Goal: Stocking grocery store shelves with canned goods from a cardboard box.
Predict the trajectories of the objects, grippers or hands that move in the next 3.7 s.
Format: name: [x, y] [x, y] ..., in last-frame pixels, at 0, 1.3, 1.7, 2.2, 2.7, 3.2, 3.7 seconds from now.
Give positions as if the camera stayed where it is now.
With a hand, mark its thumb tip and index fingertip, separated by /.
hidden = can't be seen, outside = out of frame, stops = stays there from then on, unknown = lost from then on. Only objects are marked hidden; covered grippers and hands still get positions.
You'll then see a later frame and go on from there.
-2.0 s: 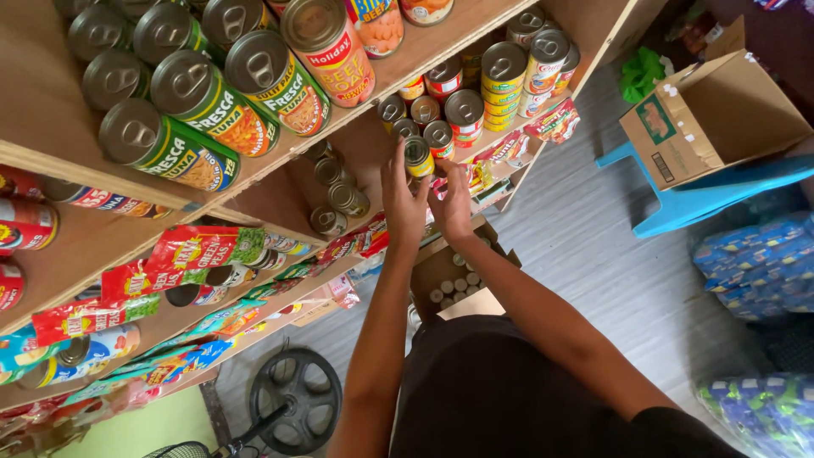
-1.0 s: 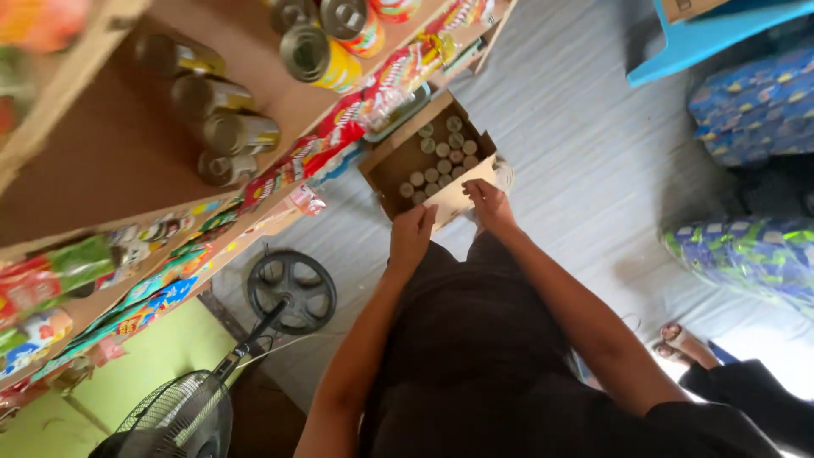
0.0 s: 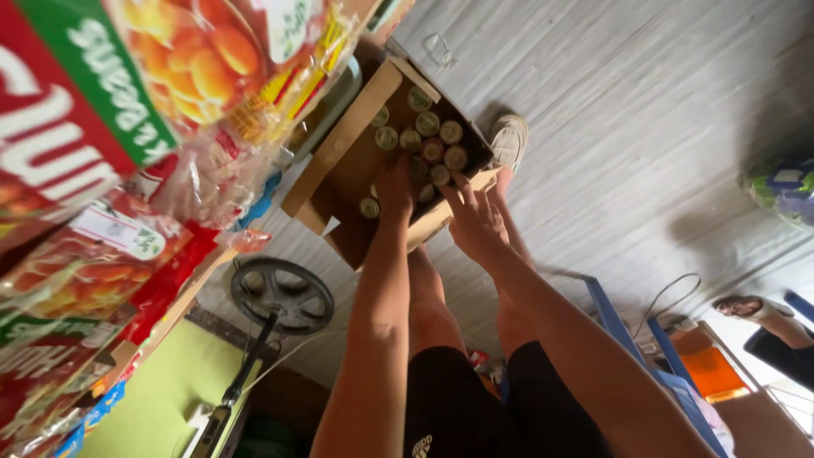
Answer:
red Family's sardines can: hidden hidden [427, 187] [377, 412] outside outside outside
red Family's sardines can: hidden [495, 194] [504, 237] [452, 416] outside outside outside
left hand: [419, 178]/[407, 151] [421, 178]/[427, 163] [425, 209]/[424, 176] [377, 424]/[345, 380] outside outside outside
right hand: [453, 222]/[443, 182] [474, 216]/[503, 174] [491, 260]/[502, 217] [448, 445]/[441, 383] outside outside outside

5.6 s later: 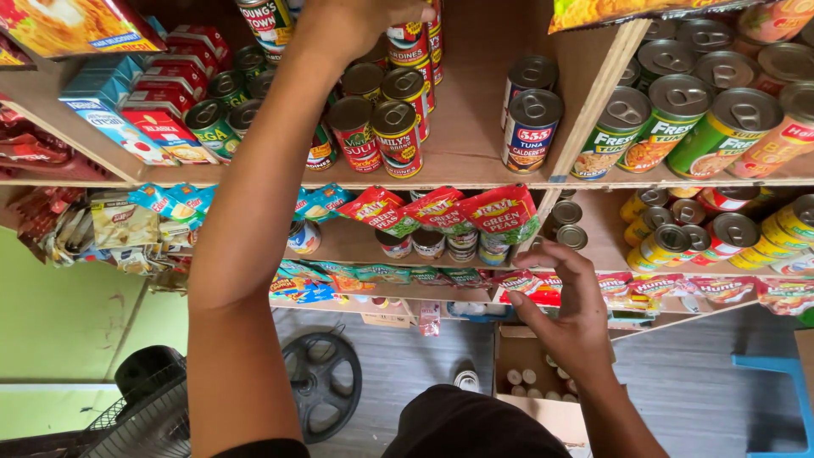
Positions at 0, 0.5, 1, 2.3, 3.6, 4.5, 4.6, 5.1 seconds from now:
orange Argentina meat can: hidden hidden hidden hidden hidden [719, 436] [732, 429] outside
yellow-label meat can: hidden hidden hidden hidden [565, 349] [739, 418] [757, 415] outside
right hand: [508, 298]/[544, 246] [510, 298]/[541, 247] [523, 301]/[538, 268] [642, 389]/[648, 378] [636, 400]/[644, 379] [748, 427]/[742, 409] [770, 425]/[761, 406] outside

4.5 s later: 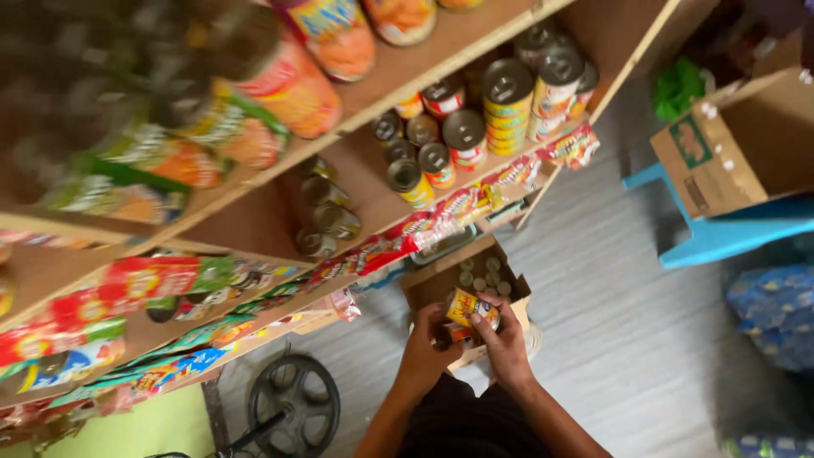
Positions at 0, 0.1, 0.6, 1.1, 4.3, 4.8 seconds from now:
orange Argentina meat can: [458, 335] [450, 331] [391, 323] [378, 335] hidden hidden
yellow-label meat can: [471, 309] [470, 304] [453, 320] [451, 320] [479, 300] [479, 301]
left hand: [468, 349]/[449, 309] [458, 341]/[435, 305] [365, 308]/[371, 282] [347, 309]/[371, 280] unknown
right hand: [474, 315]/[476, 297] [476, 309]/[477, 292] [459, 350]/[464, 293] [446, 355]/[470, 287] [473, 329]/[489, 265] [473, 329]/[489, 265]

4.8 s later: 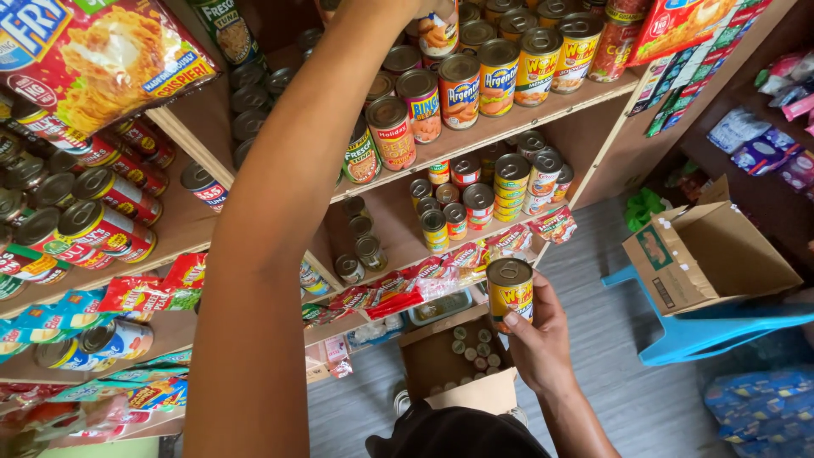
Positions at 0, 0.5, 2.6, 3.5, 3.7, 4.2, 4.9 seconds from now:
yellow-label meat can: [510, 293] [513, 285] hidden outside hidden hidden hidden
right hand: [505, 313]/[517, 271] [509, 305]/[523, 265] [534, 301]/[546, 274] [527, 288]/[531, 271] [515, 295]/[519, 282] [494, 377]/[499, 365] [479, 388]/[478, 359]

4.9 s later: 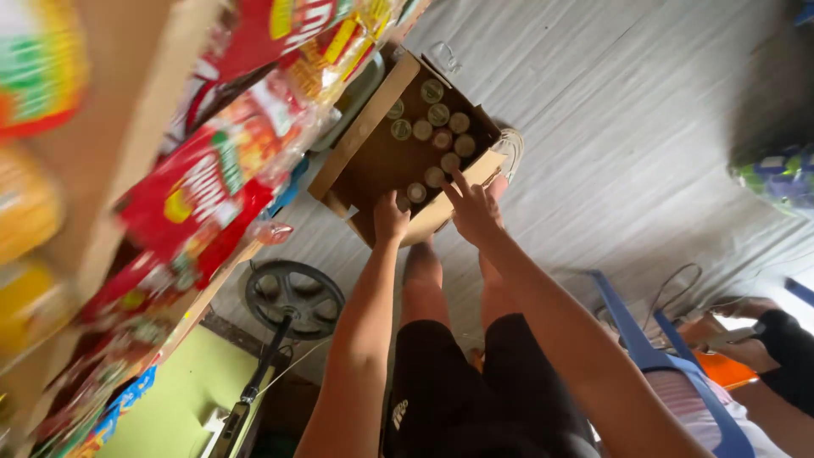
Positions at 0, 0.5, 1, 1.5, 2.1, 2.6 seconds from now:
red Family's sardines can: hidden hidden hidden [438, 197] outside outside
left hand: [407, 205]/[397, 189] [435, 177]/[420, 157] [438, 174]/[437, 159] [419, 214]/[407, 189] outside outside
right hand: [457, 214]/[441, 179] [460, 205]/[444, 163] [459, 219]/[447, 174] [464, 209]/[462, 170] outside outside

